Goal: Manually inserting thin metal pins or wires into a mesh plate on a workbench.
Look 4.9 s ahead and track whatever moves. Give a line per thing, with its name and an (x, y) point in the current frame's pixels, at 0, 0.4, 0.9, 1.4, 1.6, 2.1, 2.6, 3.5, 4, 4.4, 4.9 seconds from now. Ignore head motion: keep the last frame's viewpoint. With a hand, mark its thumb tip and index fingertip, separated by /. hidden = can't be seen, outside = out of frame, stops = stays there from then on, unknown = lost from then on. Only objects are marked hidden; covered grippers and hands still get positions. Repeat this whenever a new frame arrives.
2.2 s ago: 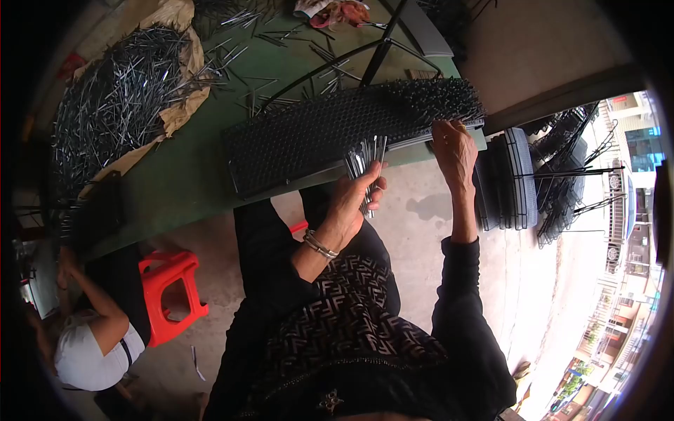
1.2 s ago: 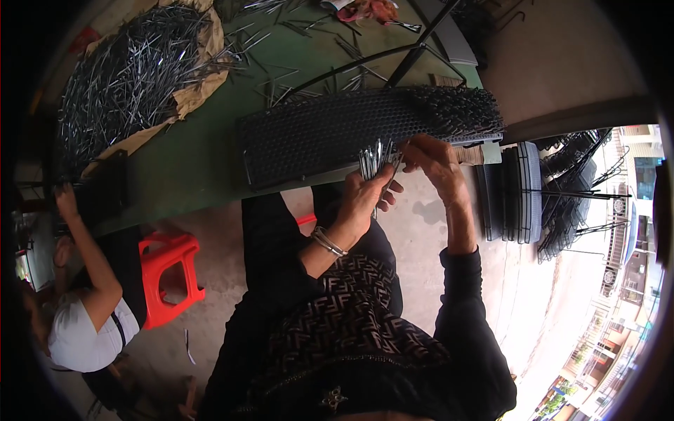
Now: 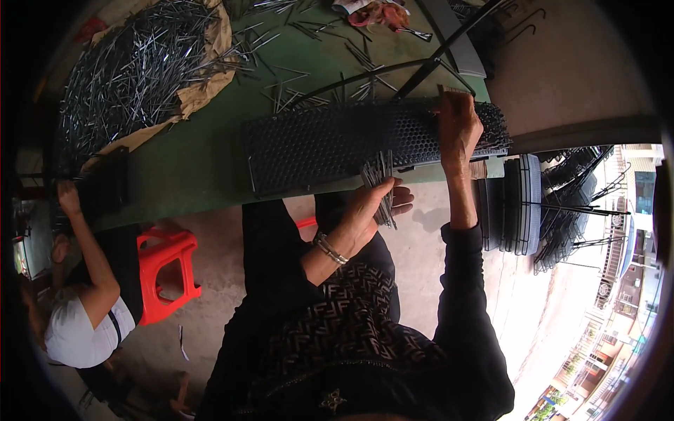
right hand: (447, 98)/(448, 96) (447, 97)/(447, 96) (442, 97)/(442, 96) (421, 95)/(422, 93) (424, 97)/(426, 97) (404, 153)/(402, 160) (448, 125)/(443, 126) (430, 110)/(433, 104) (400, 156)/(397, 160) (403, 152)/(398, 154) (407, 155)/(403, 156)

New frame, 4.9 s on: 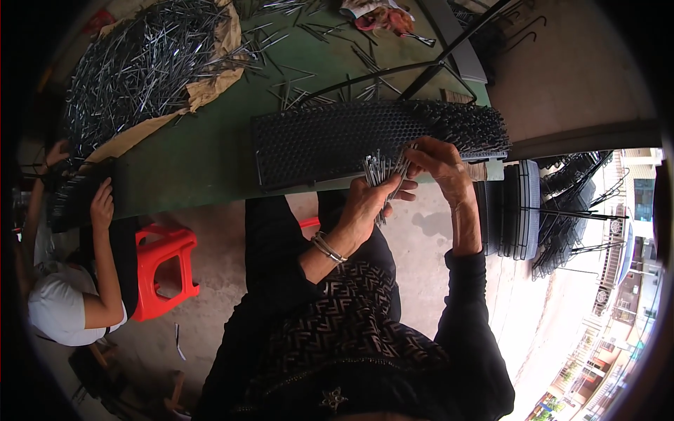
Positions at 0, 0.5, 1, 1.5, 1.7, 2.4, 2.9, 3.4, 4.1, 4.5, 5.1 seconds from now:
bundle of thin metal pins: (380, 174) (374, 176) (382, 188) (381, 184) (379, 183) stops
right hand: (411, 153)/(407, 155) (423, 141)/(418, 141) (441, 95)/(441, 90) (437, 97)/(437, 93) (436, 95)/(438, 93) (431, 94)/(427, 94) (423, 96)/(421, 94) (427, 100)/(429, 97) (409, 156)/(408, 159) (455, 115)/(451, 111) (441, 116)/(442, 109)

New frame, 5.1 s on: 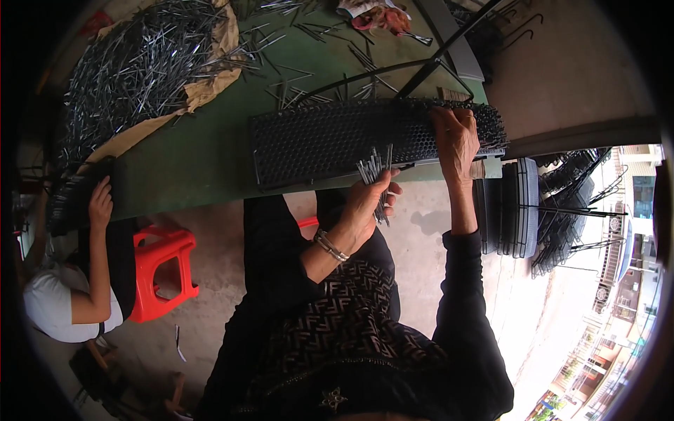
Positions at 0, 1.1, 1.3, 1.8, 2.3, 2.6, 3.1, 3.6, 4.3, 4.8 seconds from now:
bundle of thin metal pins: (376, 176) (379, 178) (378, 179) (377, 175) (379, 172) (380, 170) (386, 176) (389, 177) (392, 177) (387, 186)
left hand: (388, 171)/(398, 174) (390, 172)/(397, 175) (392, 174)/(400, 177) (389, 173)/(395, 178) (393, 168)/(400, 173) (393, 169)/(401, 175) (403, 179)/(407, 183) (409, 179)/(411, 183) (410, 179)/(413, 183) (398, 177)/(406, 183)
right hand: (439, 114)/(439, 107) (460, 120)/(458, 117) (461, 118)/(459, 117) (456, 117)/(453, 114) (443, 118)/(443, 110) (436, 125)/(439, 120) (422, 149)/(416, 154) (424, 157)/(419, 161) (422, 160)/(417, 161) (474, 130)/(470, 126)

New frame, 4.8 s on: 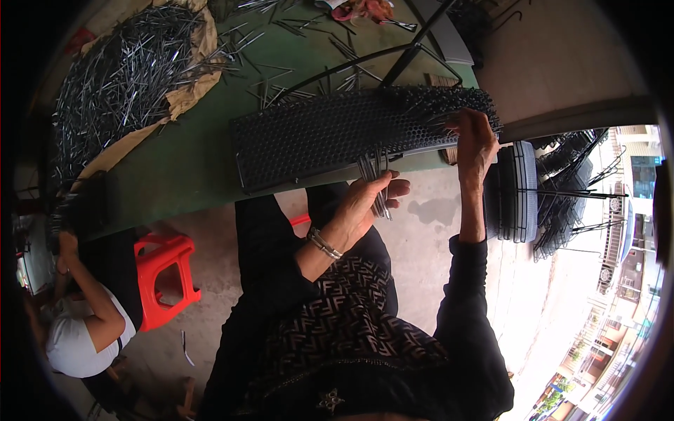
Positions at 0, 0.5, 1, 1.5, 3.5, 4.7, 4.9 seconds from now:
right hand: (463, 115)/(459, 111) (461, 114)/(458, 112) (455, 111)/(452, 110) (454, 109)/(451, 109) (423, 128)/(427, 123) (466, 124)/(461, 124) (463, 125)/(459, 123)

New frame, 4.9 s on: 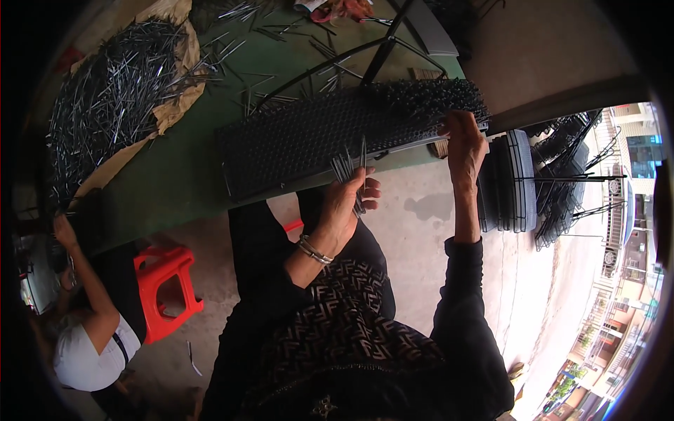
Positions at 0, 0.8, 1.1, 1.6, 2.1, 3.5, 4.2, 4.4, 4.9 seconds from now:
bundle of thin metal pins: (351, 174) (360, 173) (355, 174) (352, 173) (353, 168) (353, 173) (360, 165) (361, 166) (365, 172)
left hand: (362, 168)/(372, 172) (376, 173)/(383, 180) (375, 171)/(378, 179) (363, 166)/(374, 170) (362, 166)/(372, 173) (366, 167)/(376, 173) (369, 168)/(380, 175) (371, 167)/(380, 177) (380, 169)/(390, 177)
right hand: (450, 118)/(446, 116) (395, 142)/(393, 138) (405, 141)/(399, 142) (432, 103)/(427, 101) (409, 107)/(412, 97) (450, 116)/(445, 113) (422, 112)/(419, 101) (419, 110)/(417, 101) (385, 145)/(385, 145)

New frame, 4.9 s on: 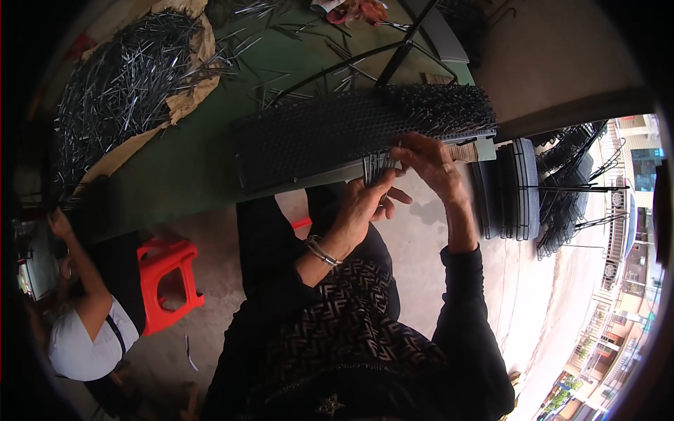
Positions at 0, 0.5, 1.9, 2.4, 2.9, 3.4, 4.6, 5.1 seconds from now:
left hand: (391, 168)/(400, 178) (398, 176)/(408, 187) (382, 169)/(397, 176) (377, 167)/(390, 175) (371, 169)/(380, 176) (379, 171)/(389, 181) (385, 169)/(393, 178) (387, 170)/(398, 181)
right hand: (397, 146)/(396, 146) (403, 160)/(401, 165) (460, 123)/(458, 120) (458, 126)/(454, 123) (445, 124)/(443, 120) (440, 126)/(436, 122) (467, 139)/(466, 136) (450, 123)/(451, 122)

